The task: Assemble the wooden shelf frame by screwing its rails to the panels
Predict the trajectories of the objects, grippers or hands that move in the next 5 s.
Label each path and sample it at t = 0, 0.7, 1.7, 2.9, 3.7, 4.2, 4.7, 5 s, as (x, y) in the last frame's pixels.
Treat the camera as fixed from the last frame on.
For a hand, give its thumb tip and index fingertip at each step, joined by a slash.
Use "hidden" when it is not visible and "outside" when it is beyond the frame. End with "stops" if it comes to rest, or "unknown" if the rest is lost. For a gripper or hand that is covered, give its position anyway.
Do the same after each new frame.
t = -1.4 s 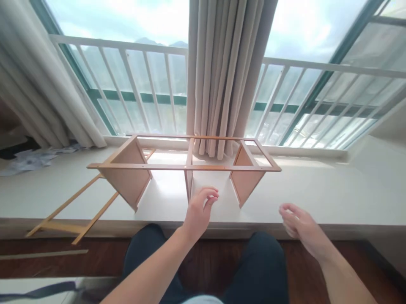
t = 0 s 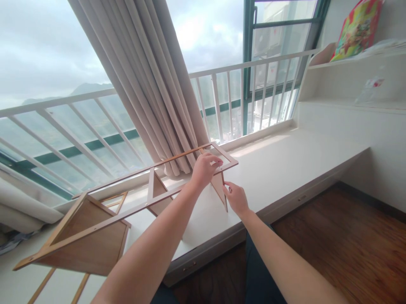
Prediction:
left hand: (220, 163)/(223, 165) (222, 164)/(223, 166) (221, 168)/(222, 169) (223, 171)/(222, 170) (223, 171)/(221, 170) (221, 169)/(222, 170) (222, 170)/(222, 170) (223, 173)/(222, 171)
right hand: (221, 185)/(224, 186) (221, 186)/(224, 187) (222, 188)/(225, 187) (227, 156)/(226, 160) (222, 158)/(221, 163) (220, 159)/(221, 164) (220, 158)/(222, 165) (219, 158)/(218, 163)

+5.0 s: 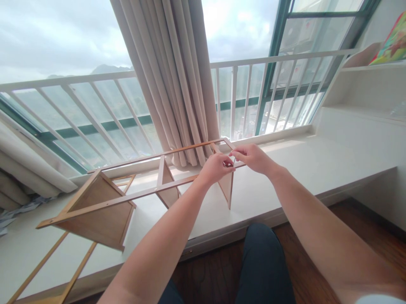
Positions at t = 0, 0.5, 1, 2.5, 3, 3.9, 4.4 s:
right hand: (233, 154)/(231, 159) (230, 155)/(230, 157) (232, 155)/(231, 158) (237, 157)/(230, 158) (237, 155)/(232, 156) (243, 151)/(237, 157) (236, 152)/(234, 157)

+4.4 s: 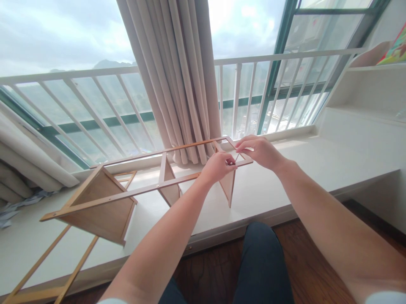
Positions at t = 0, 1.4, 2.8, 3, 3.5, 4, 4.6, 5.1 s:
left hand: (236, 167)/(235, 166) (237, 165)/(235, 166) (234, 163)/(236, 166) (234, 163)/(236, 166) (229, 161)/(235, 164) stops
right hand: (239, 150)/(237, 155) (240, 151)/(238, 157) (239, 154)/(235, 158) (240, 152)/(235, 151) (238, 151)/(237, 152) (238, 153)/(239, 156) (237, 153)/(243, 159) (237, 153)/(244, 161)

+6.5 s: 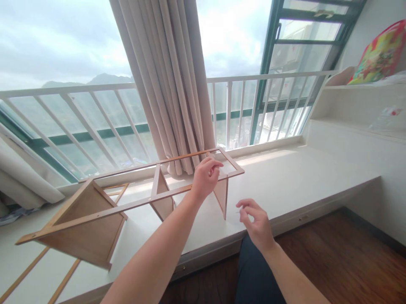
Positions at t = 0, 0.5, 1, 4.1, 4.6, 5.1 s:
wooden shelf frame with panels: (159, 190) (159, 190) (159, 190) (159, 190) (160, 197) (156, 201)
small metal hex key: (240, 210) hidden hidden hidden hidden (227, 275)
left hand: (216, 167)/(223, 168) (198, 257)/(198, 263) outside (180, 263)/(174, 258) (169, 233)/(170, 229) (158, 241)/(162, 234)

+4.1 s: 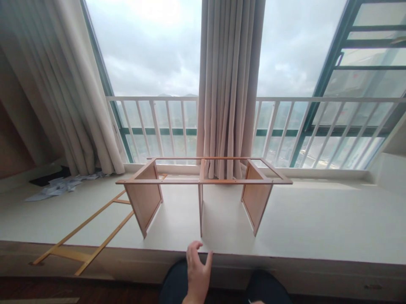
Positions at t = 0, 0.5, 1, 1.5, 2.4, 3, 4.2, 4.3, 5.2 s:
small metal hex key: hidden hidden (261, 282) (280, 178) (270, 177) stops
left hand: (208, 251)/(202, 245) (201, 220)/(200, 218) (190, 223)/(192, 220) (187, 221)/(185, 218) stops

